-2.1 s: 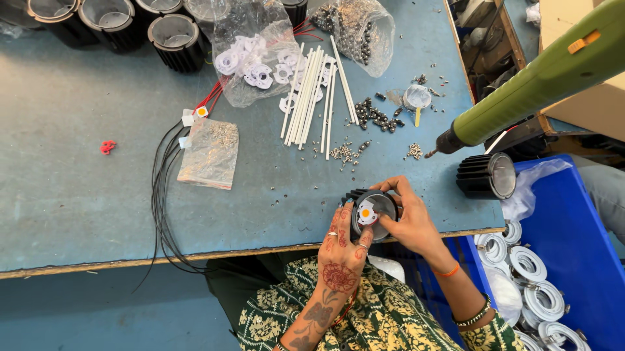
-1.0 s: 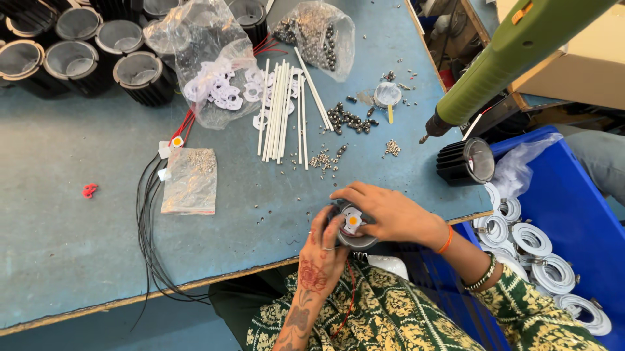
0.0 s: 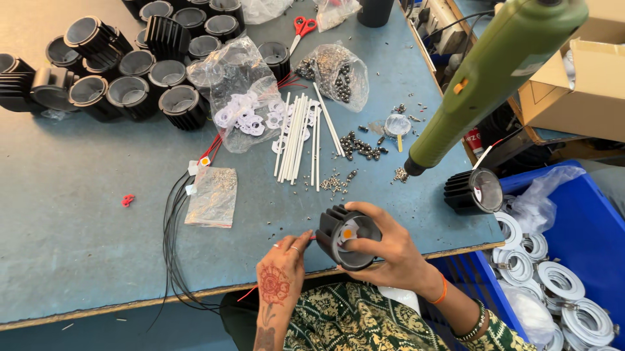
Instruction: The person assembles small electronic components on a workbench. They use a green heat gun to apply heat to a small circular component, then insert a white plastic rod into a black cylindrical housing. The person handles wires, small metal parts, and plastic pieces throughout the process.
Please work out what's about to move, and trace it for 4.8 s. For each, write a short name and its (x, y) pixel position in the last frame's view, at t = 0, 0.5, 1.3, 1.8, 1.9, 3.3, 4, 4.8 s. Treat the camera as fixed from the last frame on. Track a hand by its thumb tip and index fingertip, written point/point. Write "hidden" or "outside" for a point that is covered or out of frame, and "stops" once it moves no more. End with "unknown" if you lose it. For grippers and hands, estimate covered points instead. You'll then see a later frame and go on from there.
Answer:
black finned cylindrical housing: (348, 237) (332, 240) (326, 234) (327, 227) (328, 227) (333, 215) (333, 223) (333, 228)
red and black wire pair: (311, 239) (285, 233) hidden hidden hidden (273, 230) (279, 235) (317, 209)
left hand: (298, 249)/(309, 230) (267, 240)/(278, 222) (310, 252)/(314, 251) (323, 248)/(320, 244) (323, 247)/(320, 246) (322, 254)/(330, 235) (351, 241)/(309, 205) (344, 253)/(313, 210)
right hand: (344, 269)/(348, 248) (333, 273)/(328, 255) (338, 246)/(345, 221) (332, 230)/(334, 208) (332, 228)/(333, 208) (343, 221)/(340, 187) (339, 247)/(336, 213) (337, 229)/(337, 225)

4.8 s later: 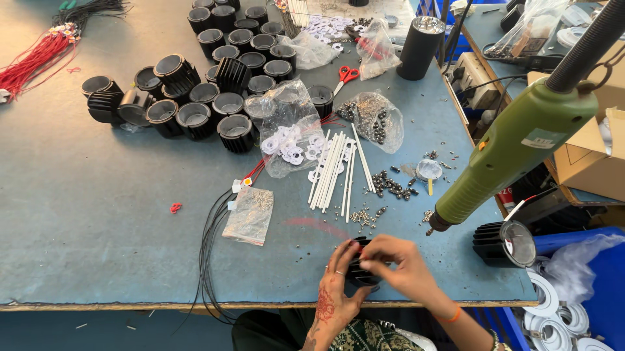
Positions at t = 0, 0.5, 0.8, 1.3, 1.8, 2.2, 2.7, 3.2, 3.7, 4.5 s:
red and black wire pair: (350, 240) (409, 233) (416, 230) (405, 216) (359, 227) (324, 259) (319, 271) (318, 255) (322, 251) (338, 249)
white plastic sleeve tube: hidden hidden hidden hidden (209, 147) (182, 191) (187, 193) (201, 195) (222, 202) (231, 217)
left hand: (371, 288)/(345, 240) (328, 232)/(326, 220) (306, 186)/(302, 187) (305, 182)/(299, 176) (266, 189)/(268, 182) (232, 212)/(229, 198) (234, 211)/(232, 200) (265, 223)/(260, 213) (285, 229)/(280, 220) (317, 240)/(308, 230)
right hand: (368, 262)/(367, 257) (424, 232)/(414, 223) (417, 232)/(404, 215) (405, 234)/(397, 207) (366, 241)/(355, 230) (338, 267)/(329, 261) (334, 278)/(327, 275) (333, 263)/(328, 265) (331, 256)/(328, 262) (339, 256)/(330, 242)

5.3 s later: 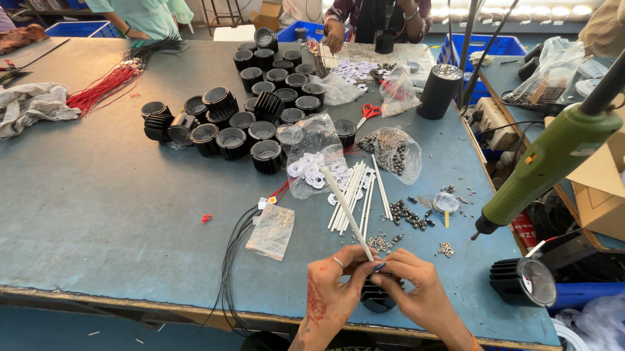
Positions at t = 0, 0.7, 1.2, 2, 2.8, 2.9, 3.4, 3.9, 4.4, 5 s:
black finned cylindrical housing: (378, 291) (378, 291) (378, 291) (390, 288) (390, 285) (390, 283) (390, 283) (391, 284) hidden hidden
red and black wire pair: hidden hidden hidden hidden (457, 233) (450, 237) (442, 218) (434, 232) (445, 249) (449, 256)
white plastic sleeve tube: (348, 214) (379, 238) (424, 252) (451, 261) (417, 271) (413, 273) (412, 258) (406, 274) hidden hidden
left hand: (374, 261)/(371, 250) (385, 275)/(385, 264) (394, 287)/(396, 274) (400, 304)/(398, 293) (382, 307)/(384, 277) (382, 307)/(385, 277) (404, 263)/(396, 232) (411, 255)/(415, 242) (414, 258)/(420, 247) (416, 263)/(422, 248)
right hand: (376, 280)/(376, 268) (386, 295)/(386, 288) (405, 291)/(400, 264) (413, 284)/(409, 275) (403, 289)/(401, 279) (401, 292)/(400, 283) (403, 294)/(403, 285) (402, 298)/(403, 290) (402, 299)/(403, 291) (403, 306)/(407, 299)

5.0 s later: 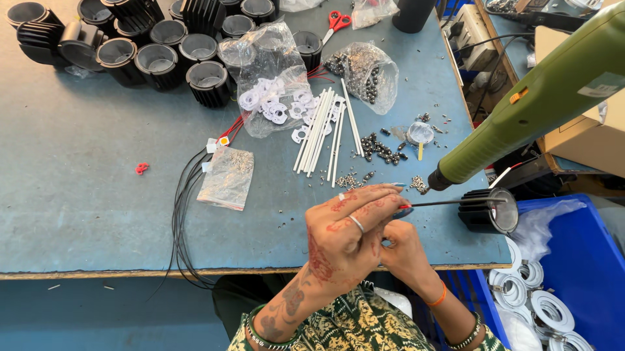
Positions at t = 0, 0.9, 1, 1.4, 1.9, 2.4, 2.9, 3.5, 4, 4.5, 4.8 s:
black finned cylindrical housing: hidden (352, 227) (351, 226) (350, 228) (347, 226) (305, 219) (308, 218) (311, 222) (320, 228) (313, 228) (313, 227)
red and black wire pair: (430, 204) (382, 109) (372, 102) (345, 125) (356, 127) (367, 119) (379, 110) (388, 136) (344, 106) (353, 117) (347, 116)
white plastic sleeve tube: hidden (364, 184) (361, 186) (349, 189) (352, 190) (303, 171) (330, 158) (341, 170) (318, 162) stops
left hand: (389, 211)/(398, 195) (364, 231)/(351, 204) (360, 251)/(355, 226) (356, 257)/(359, 227) (359, 245)/(354, 209) (271, 233)/(285, 197) (280, 230)/(295, 214) (283, 229)/(296, 217) (303, 249)/(297, 199) (285, 241)/(299, 215) (285, 242)/(296, 222)
right hand: (366, 242)/(371, 235) (358, 231)/(357, 209) (356, 226)/(354, 205) (352, 214)/(348, 203) (378, 201)/(359, 187) (327, 226)/(335, 186) (323, 239)/(315, 232) (339, 241)/(325, 235) (336, 223)/(354, 196) (329, 220)/(337, 206) (327, 218)/(338, 209)

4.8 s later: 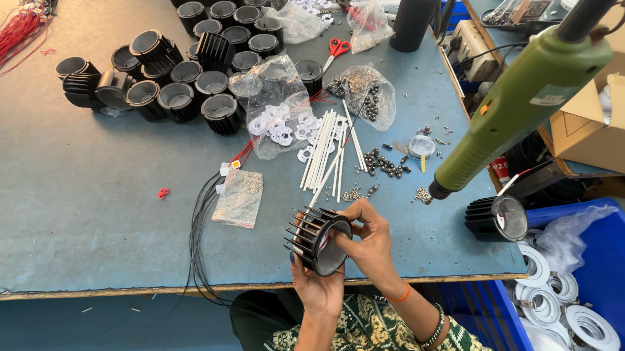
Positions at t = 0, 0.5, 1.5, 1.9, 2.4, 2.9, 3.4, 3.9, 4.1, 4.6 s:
black finned cylindrical housing: (319, 241) (321, 240) (318, 233) (316, 236) (314, 237) (316, 239) (316, 239) (331, 252) (353, 251) (373, 235)
red and black wire pair: (347, 135) (347, 135) (363, 140) (353, 149) hidden hidden hidden hidden hidden (355, 153)
white plastic sleeve tube: (323, 181) (323, 182) (332, 181) (327, 183) (314, 187) (313, 186) (317, 186) (314, 206) (343, 208) (368, 199)
left hand: (294, 256)/(304, 237) (298, 256)/(306, 234) (297, 247)/(307, 233) (295, 246)/(304, 237) (291, 250)/(298, 235) (293, 257)/(300, 233) (291, 254)/(301, 236) (325, 275)/(309, 231) (371, 274)/(353, 237) (391, 256)/(381, 218)
right hand: (332, 231)/(342, 222) (331, 236)/(337, 215) (327, 258)/(325, 249) (329, 260)/(322, 251) (326, 242)/(344, 208) (323, 250)/(331, 210) (328, 234)/(333, 215) (359, 241)/(352, 223) (399, 223)/(391, 216) (377, 190)/(374, 184)

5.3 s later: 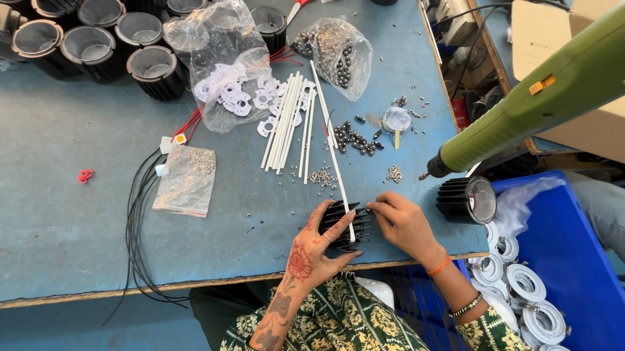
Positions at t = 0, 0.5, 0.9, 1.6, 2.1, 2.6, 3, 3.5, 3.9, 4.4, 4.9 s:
black finned cylindrical housing: (345, 225) (345, 225) (348, 224) (346, 225) (341, 229) (348, 223) (348, 223) (352, 223) stops
small black clip with screw: (368, 208) (376, 221) (363, 233) (356, 237) (357, 238) (361, 235) (359, 233) (361, 232) (368, 231) stops
green electric screwdriver: (537, 98) (537, 98) (537, 98) (537, 98) (537, 98) (537, 98) (537, 98) (529, 113) (516, 175) (509, 204) (492, 208)
left hand: (358, 256)/(355, 213) (358, 256)/(355, 211) (361, 253)/(359, 210) (361, 253)/(359, 210) (353, 249)/(352, 225) (350, 238)/(355, 230) (351, 236)/(356, 231) (355, 235)/(356, 233) (360, 234)/(363, 231) stops
right hand: (375, 213)/(370, 206) (380, 228)/(376, 216) (367, 235)/(361, 224) (366, 238)/(356, 232) (365, 238)/(360, 232) (369, 235)/(382, 223) (414, 207)/(442, 193) (554, 152)/(523, 88) (584, 209)/(504, 157) (527, 254)/(458, 192) (507, 251)/(442, 196)

